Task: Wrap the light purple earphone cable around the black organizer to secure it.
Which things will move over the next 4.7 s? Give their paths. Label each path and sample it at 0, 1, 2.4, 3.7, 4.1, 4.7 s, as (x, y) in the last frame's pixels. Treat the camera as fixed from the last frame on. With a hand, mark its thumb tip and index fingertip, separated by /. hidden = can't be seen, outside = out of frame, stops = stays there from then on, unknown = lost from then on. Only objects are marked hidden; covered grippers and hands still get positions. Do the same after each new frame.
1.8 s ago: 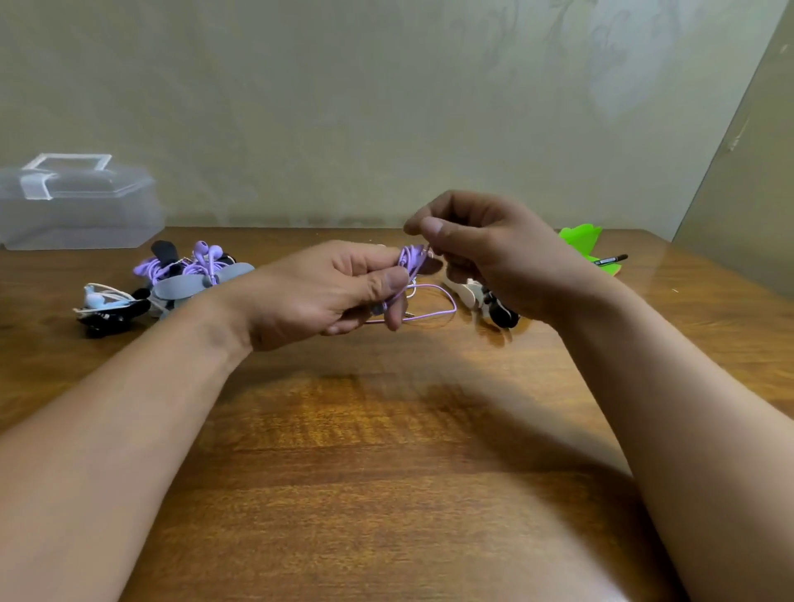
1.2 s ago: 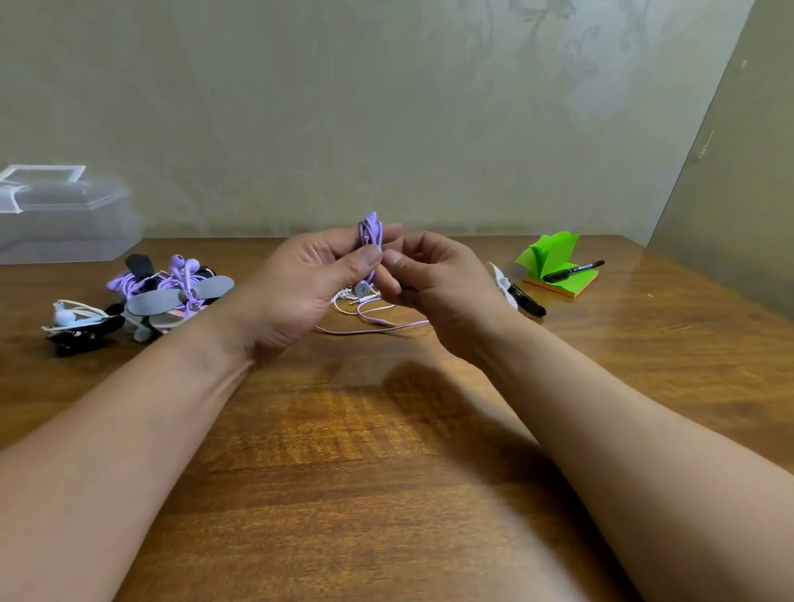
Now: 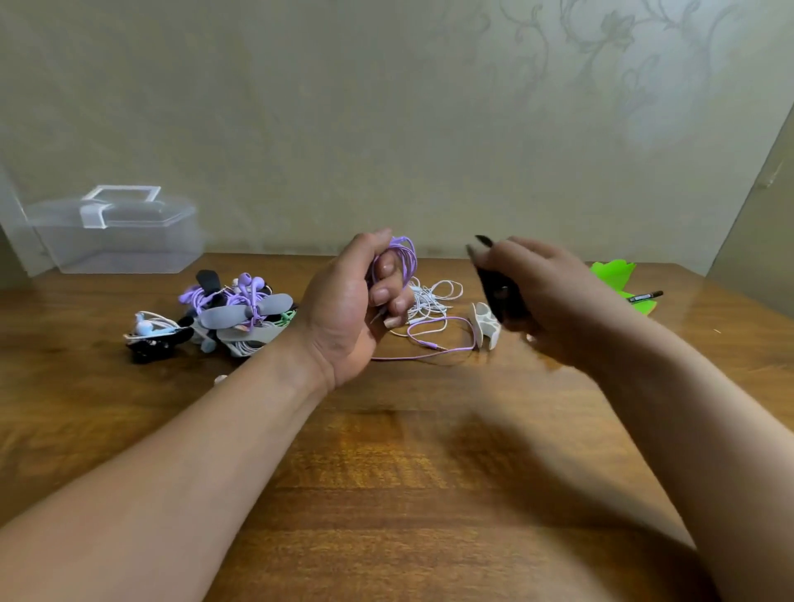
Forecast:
light purple earphone: (399, 257) (426, 268) (409, 284) (428, 298) (426, 288) (431, 298)
black cable organizer: (499, 283) (478, 292) (455, 254) (459, 299) (455, 304) (423, 268)
left hand: (389, 237)/(380, 273) (420, 241)/(404, 294) (438, 243)/(467, 264) (437, 280)/(445, 292) (435, 284)/(447, 298) (409, 276)/(440, 266)
right hand: (474, 252)/(492, 276) (457, 228)/(441, 283) (443, 268)/(442, 262) (443, 285)/(457, 289) (441, 288)/(459, 293) (444, 266)/(446, 262)

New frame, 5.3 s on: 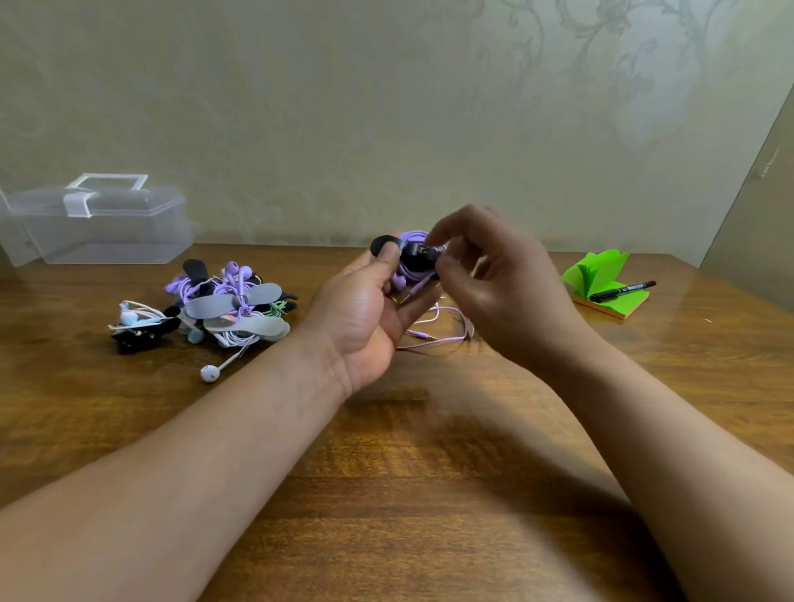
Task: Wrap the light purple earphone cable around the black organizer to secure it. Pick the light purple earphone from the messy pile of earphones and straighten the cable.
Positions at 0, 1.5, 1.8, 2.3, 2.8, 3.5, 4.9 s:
light purple earphone: (412, 261) (425, 281) (419, 283) (418, 282) (405, 272) (205, 259) (199, 283)
black cable organizer: (411, 254) (438, 273) (431, 278) (431, 279) (398, 294) (184, 247) (185, 301)
light purple earphone: (424, 336) (424, 336) (424, 336) (424, 336) (424, 336) (424, 336) (335, 302)
left hand: (393, 251)/(413, 244) (412, 264)/(438, 262) (405, 267)/(431, 265) (412, 252)/(429, 260) (400, 242)/(395, 260) (191, 236)/(200, 241) (434, 339)/(420, 330)
right hand: (444, 267)/(432, 248) (447, 256)/(454, 257) (445, 250)/(449, 257) (442, 249)/(447, 260) (420, 270)/(416, 283) (361, 277)/(358, 293) (464, 291)/(462, 289)

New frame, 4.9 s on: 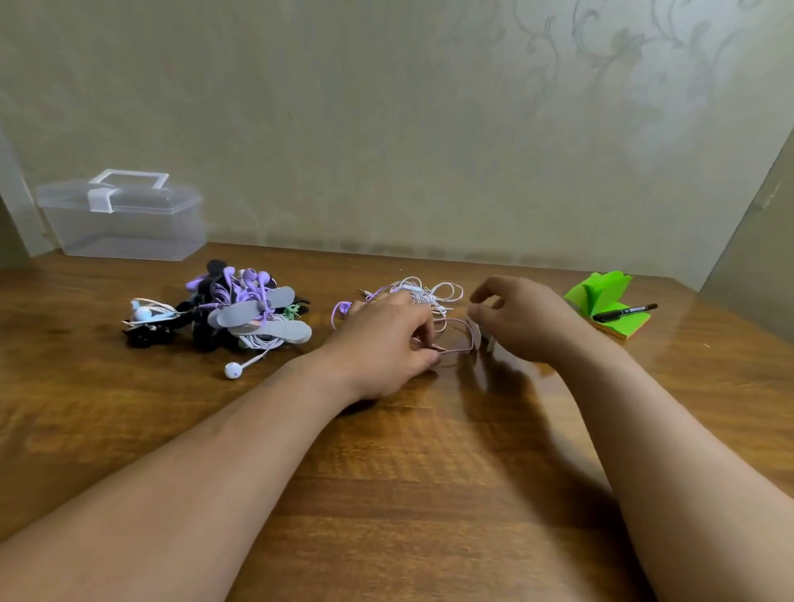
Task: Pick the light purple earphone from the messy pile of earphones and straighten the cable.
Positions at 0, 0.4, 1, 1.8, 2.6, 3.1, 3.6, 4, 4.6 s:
light purple earphone: (351, 310) (396, 301) (388, 309) (431, 376) (408, 392) (426, 395) (422, 398) (424, 395) (404, 326)
left hand: (443, 350)/(429, 341) (400, 274)/(395, 284) (390, 229)/(413, 240) (456, 302)/(460, 311) (408, 297)/(391, 305) (403, 312)/(414, 323) (400, 271)/(408, 239) (390, 284)/(413, 245) (399, 247)/(414, 212)
right hand: (473, 305)/(471, 303) (440, 296)/(421, 296) (444, 248)/(427, 270) (465, 228)/(438, 219) (406, 315)/(399, 313) (443, 271)/(430, 269) (413, 296)/(427, 323) (413, 274)/(424, 306) (404, 286)/(386, 302)

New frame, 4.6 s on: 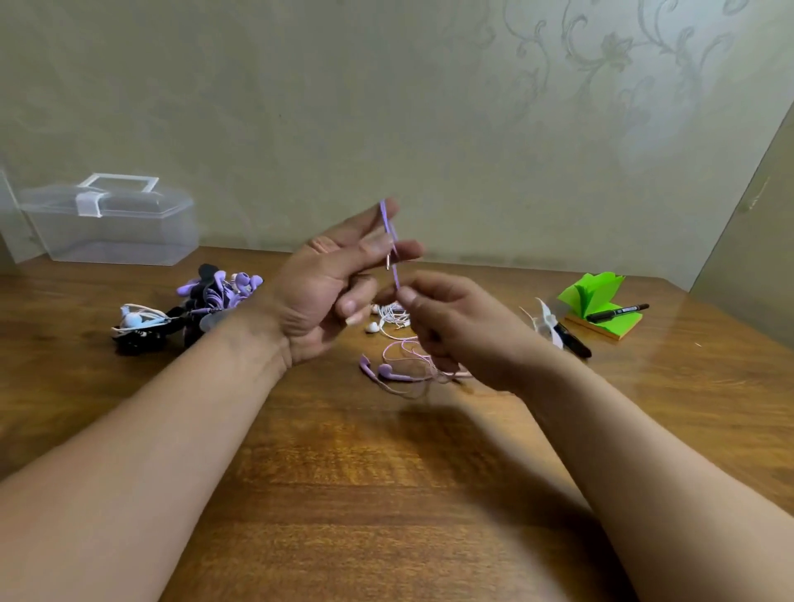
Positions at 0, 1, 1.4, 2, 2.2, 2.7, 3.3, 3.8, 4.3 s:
light purple earphone: (399, 329) (403, 325) (426, 277) (407, 302) (398, 337) (360, 232) (434, 310) (390, 262) (384, 237)
left hand: (393, 250)/(408, 215) (389, 289)/(407, 257) (412, 282)/(452, 247) (393, 305)/(415, 297) (378, 335)/(379, 359) (358, 234)/(366, 202) (418, 310)/(461, 311) (381, 275)/(406, 255) (384, 249)/(403, 223)
right hand: (399, 289)/(380, 305) (409, 295)/(422, 311) (444, 257)/(434, 277) (453, 272)/(448, 287) (495, 247)/(486, 256) (391, 288)/(395, 316) (431, 256)/(428, 277) (411, 277)/(417, 303) (402, 288)/(391, 316)

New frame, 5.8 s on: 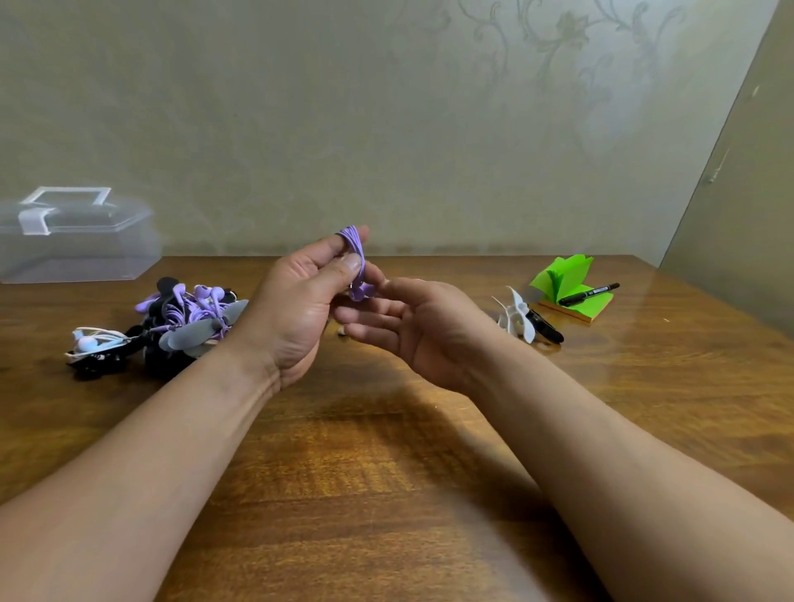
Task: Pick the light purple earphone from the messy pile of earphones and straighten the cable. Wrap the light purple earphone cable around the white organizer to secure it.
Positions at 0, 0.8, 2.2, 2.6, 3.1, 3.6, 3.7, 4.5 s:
light purple earphone: (355, 263) (351, 268) (359, 268) (390, 275) (361, 306) (376, 306) (383, 309) (364, 305)
white cable organizer: hidden (437, 317) (390, 283) (405, 262) (386, 257) (398, 263) (398, 266) (371, 268)
left hand: (357, 257)/(374, 233) (341, 242)/(337, 268) (352, 253)/(335, 282) (429, 280)/(401, 299) (375, 249)/(407, 263) (368, 256)/(406, 278) (364, 261)/(395, 280) (347, 256)/(354, 273)
right hand: (372, 290)/(351, 292) (425, 309)/(445, 328) (386, 270)/(384, 295) (411, 258)/(400, 288) (383, 280)/(367, 260) (383, 266)/(396, 273) (382, 271)/(395, 276) (377, 279)/(375, 277)

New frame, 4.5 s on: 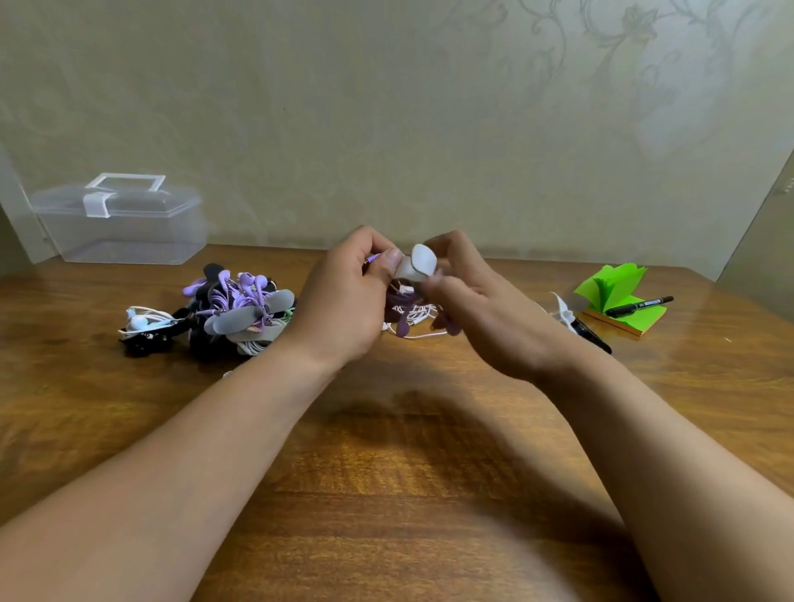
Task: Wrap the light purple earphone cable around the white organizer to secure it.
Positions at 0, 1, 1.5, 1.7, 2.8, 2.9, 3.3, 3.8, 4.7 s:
light purple earphone: (407, 302) (435, 283) (430, 262) (422, 257) (426, 294) (427, 297) (411, 311) (404, 305) (409, 295)
white cable organizer: (416, 264) (411, 245) (422, 239) (436, 252) (442, 274) (433, 278) (425, 291) (423, 284) (429, 280)
left hand: (392, 251)/(398, 268) (408, 251)/(396, 266) (412, 238)/(386, 268) (416, 257)/(392, 281) (420, 268)/(415, 271) (417, 264)/(413, 267) (422, 273)/(416, 278) (413, 254)/(406, 265) (418, 253)/(404, 265)
right hand: (423, 275)/(420, 274) (435, 253)/(439, 255) (446, 248)/(441, 236) (437, 253)/(434, 242) (423, 283)/(436, 276) (423, 284)/(435, 275) (410, 297)/(434, 295) (404, 291)/(422, 281) (412, 289)/(425, 277)

